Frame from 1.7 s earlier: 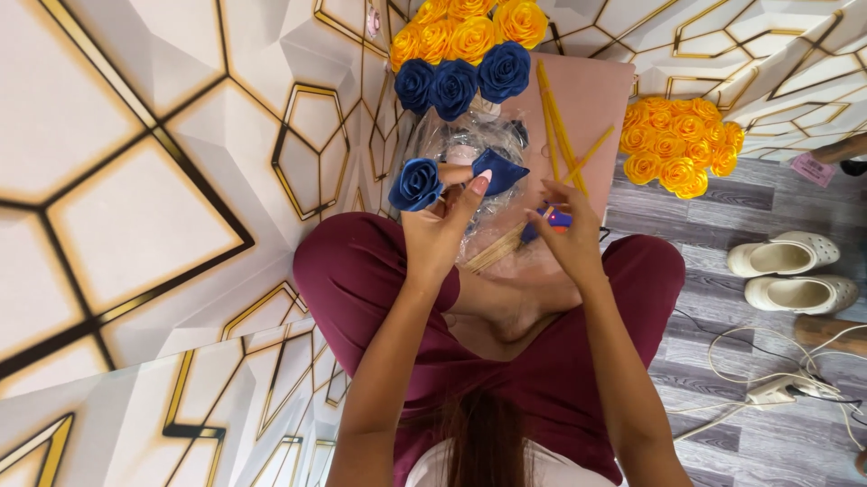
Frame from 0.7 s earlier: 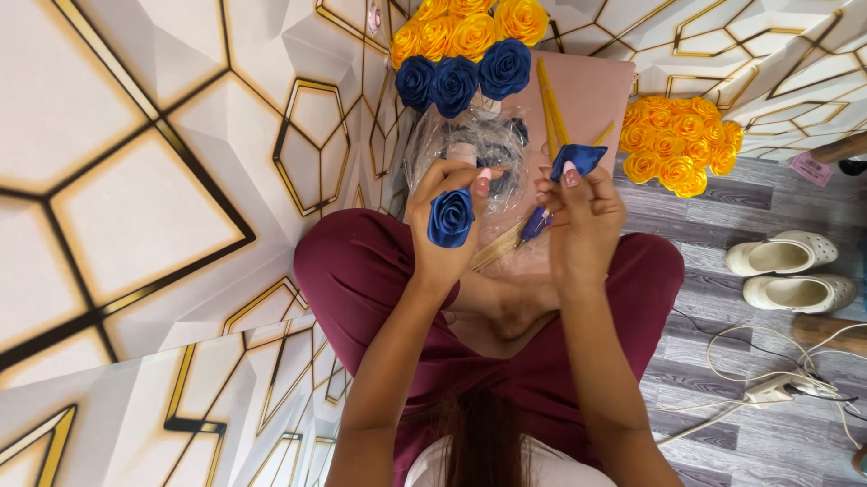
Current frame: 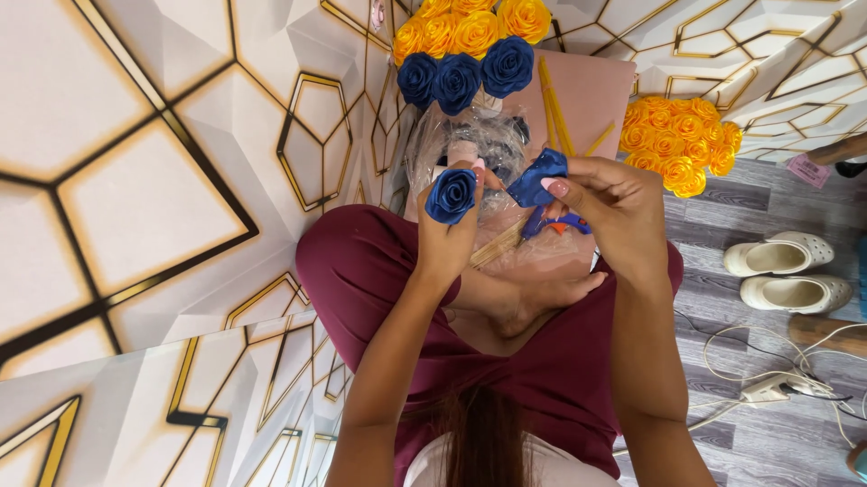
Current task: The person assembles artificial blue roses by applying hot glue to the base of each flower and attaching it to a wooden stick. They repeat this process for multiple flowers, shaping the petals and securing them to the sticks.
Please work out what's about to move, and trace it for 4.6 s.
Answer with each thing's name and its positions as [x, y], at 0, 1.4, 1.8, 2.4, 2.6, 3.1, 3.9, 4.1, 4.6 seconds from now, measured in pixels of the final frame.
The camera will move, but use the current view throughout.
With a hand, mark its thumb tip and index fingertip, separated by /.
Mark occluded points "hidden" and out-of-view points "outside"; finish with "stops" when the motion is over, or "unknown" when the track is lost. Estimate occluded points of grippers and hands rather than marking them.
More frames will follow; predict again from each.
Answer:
blue ribbon rose on a wooden stick: [451, 196] [470, 218] [480, 217] [481, 218] [479, 218] [479, 220] [483, 219] [483, 219] [485, 213]
blue ribbon petal: [538, 180] [507, 202] [508, 201] [501, 198] hidden hidden hidden hidden hidden
left hand: [480, 168]/[496, 190] [496, 181]/[507, 160] [513, 192]/[507, 159] [517, 190]/[510, 150] [514, 190]/[509, 153] [511, 191]/[503, 153] [497, 181]/[503, 150] [495, 185]/[499, 152] [509, 188]/[495, 154]
right hand: [551, 183]/[548, 166] [529, 199]/[515, 177] [520, 200]/[503, 177] [512, 206]/[493, 183] [511, 208]/[492, 185] [513, 215]/[492, 191] [486, 238]/[488, 190] [475, 230]/[485, 192] [472, 222]/[484, 187]

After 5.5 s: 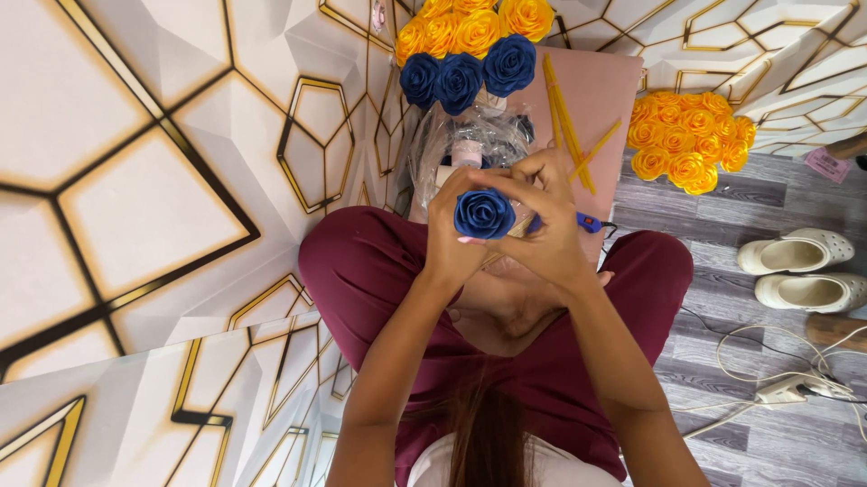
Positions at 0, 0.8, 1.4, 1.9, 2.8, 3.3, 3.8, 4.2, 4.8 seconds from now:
blue ribbon rose on a wooden stick: [484, 215] [516, 249] [519, 264] [514, 243] [486, 249] [470, 252] [453, 220] [420, 161] [393, 143]
left hand: [500, 191]/[516, 189] [537, 250]/[539, 224] [546, 267]/[547, 252] [556, 274]/[558, 260] [520, 237]/[527, 211] [520, 225]/[516, 214] [493, 193]/[503, 193] [466, 154]/[456, 167] [446, 135]/[484, 140]
right hand: [464, 233]/[478, 173] [503, 252]/[492, 223] [517, 300]/[480, 250] [502, 264]/[506, 248] [439, 256]/[435, 230] [700, 234]/[678, 265] [664, 326]/[666, 329] [552, 234]/[552, 223] [470, 207]/[458, 222]

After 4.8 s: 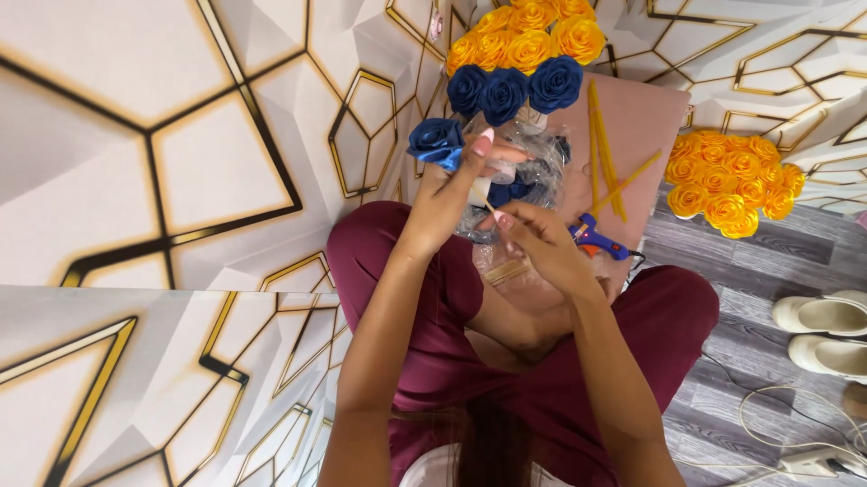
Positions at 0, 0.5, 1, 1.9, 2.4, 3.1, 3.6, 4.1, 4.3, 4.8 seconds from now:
blue ribbon rose on a wooden stick: [436, 143] [584, 38] [732, 34] [599, 42] [814, 16] outside outside [647, 49] [601, 99] outside
left hand: [488, 139]/[523, 150] [509, 155]/[547, 166] [435, 143]/[439, 114] [541, 142]/[541, 152] [517, 162]/[499, 199] [731, 303]/[709, 293] [604, 459]/[621, 441] [599, 294]/[623, 200] [649, 209]/[675, 220] [576, 119]/[629, 119]
right hand: [501, 214]/[487, 227] [530, 188]/[537, 156] [605, 158]/[596, 170] [591, 191]/[567, 181] [664, 164]/[635, 177] outside [772, 210]/[721, 200] [606, 205]/[589, 232] [602, 241]/[591, 266] [744, 398]/[753, 397]

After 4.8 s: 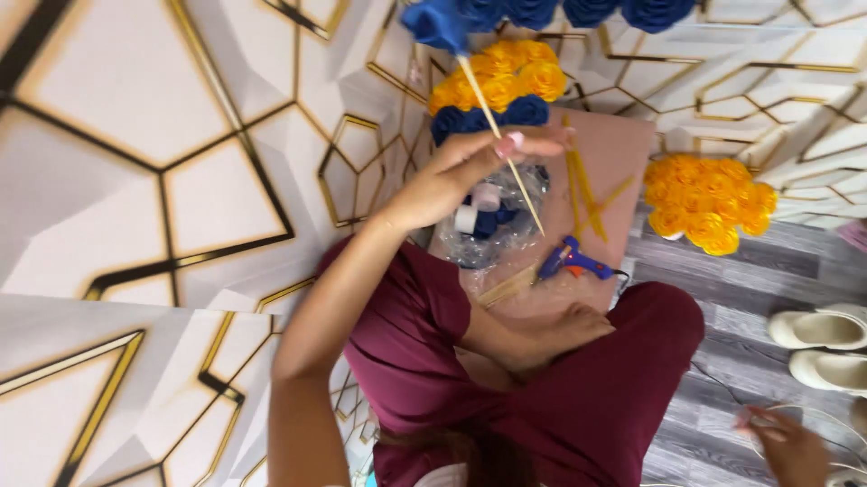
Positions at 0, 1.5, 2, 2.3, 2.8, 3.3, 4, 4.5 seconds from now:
blue ribbon rose on a wooden stick: [438, 24] [356, 43] [388, 50] [433, 65] [492, 84] [587, 124] [469, 69] [454, 88]
blue ribbon petal: hidden hidden hidden hidden hidden [549, 179] [509, 148] [499, 148]
blue hot glue gun: [570, 260] [570, 260] [570, 260] [570, 260] [570, 260] [570, 260] [559, 249] [578, 243]
left hand: [508, 137]/[555, 136] [442, 158]/[487, 162] [442, 135]/[483, 136] [459, 139]/[479, 141] [489, 162]/[495, 154] [531, 199]/[524, 160] [496, 168]/[496, 156] [479, 156]/[488, 159]
right hand: [733, 404]/[742, 403] [676, 244]/[696, 221] [502, 216]/[505, 220] [486, 220]/[486, 220] [489, 212]/[490, 207] [559, 174]/[574, 163] [564, 265]/[586, 241] [577, 255]/[597, 242]

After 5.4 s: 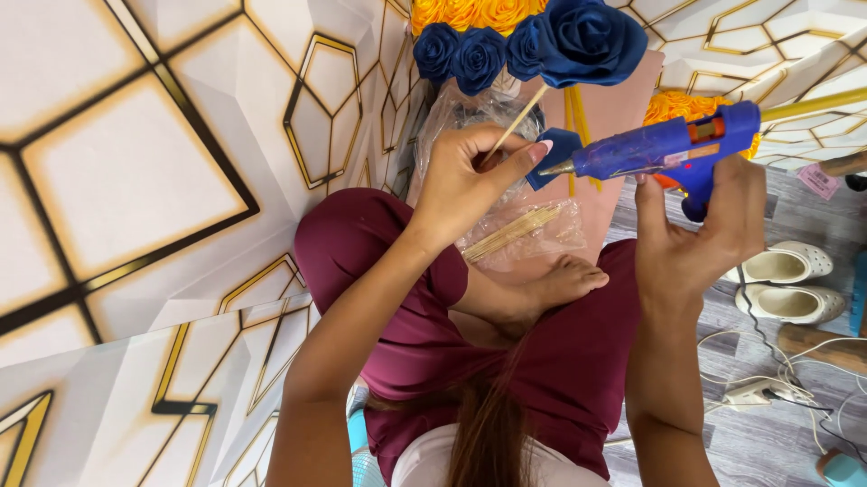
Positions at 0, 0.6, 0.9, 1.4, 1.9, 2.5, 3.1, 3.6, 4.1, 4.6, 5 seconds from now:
blue ribbon rose on a wooden stick: [587, 41] [585, 35] [574, 30] [566, 28] [561, 25] [544, 7] [555, 13] [566, 24] [574, 22] [589, 21] [657, 126]
blue ribbon petal: [553, 154] [544, 160] [545, 159] [549, 159] [551, 160] [546, 160] [551, 164] [557, 167] [556, 149] [560, 145] [572, 189]
blue hot glue gun: [671, 152] [652, 156] [659, 161] [665, 170] [689, 162] [723, 155] [749, 149] [757, 142] [590, 192] [567, 202] [622, 226]
left hand: [543, 149]/[540, 163] [540, 149]/[529, 173] [539, 148]/[522, 175] [539, 146]/[518, 177] [540, 151]/[523, 177] [539, 149]/[524, 174] [541, 153]/[532, 175] [544, 159]/[532, 179] [537, 149]/[541, 141] [534, 144]/[543, 138] [555, 181]/[565, 175]
right hand: [649, 164]/[700, 165] [634, 173]/[692, 157] [639, 179]/[695, 160] [642, 185]/[704, 159] [655, 180]/[718, 154] [674, 171]/[735, 156] [688, 167]/[749, 153] [693, 159]/[751, 155] [585, 207]/[603, 182] [560, 218]/[585, 200] [613, 165]/[606, 147]

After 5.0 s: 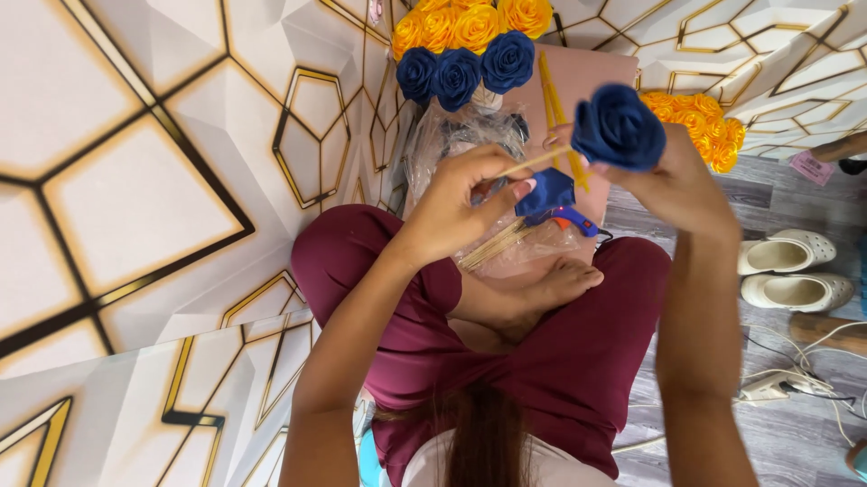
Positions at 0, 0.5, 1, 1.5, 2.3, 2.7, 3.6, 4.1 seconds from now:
blue ribbon rose on a wooden stick: [618, 129] [641, 205] [534, 71] [501, 83] [531, 177] [538, 232] stops
blue ribbon petal: [546, 192] [566, 179] [587, 167] [549, 195] [597, 190] [594, 195] [570, 206] [572, 205]
left hand: [529, 186]/[539, 180] [542, 203]/[544, 203] [497, 155]/[523, 123] [483, 148]/[506, 127] [505, 185]/[525, 172] [510, 196]/[536, 192] stops
right hand: [586, 168]/[579, 151] [560, 214]/[537, 198] [597, 165]/[597, 143] [568, 196]/[565, 174] [617, 185]/[621, 169] [614, 194]/[623, 179] [587, 216]/[595, 194] [584, 221]/[583, 198]

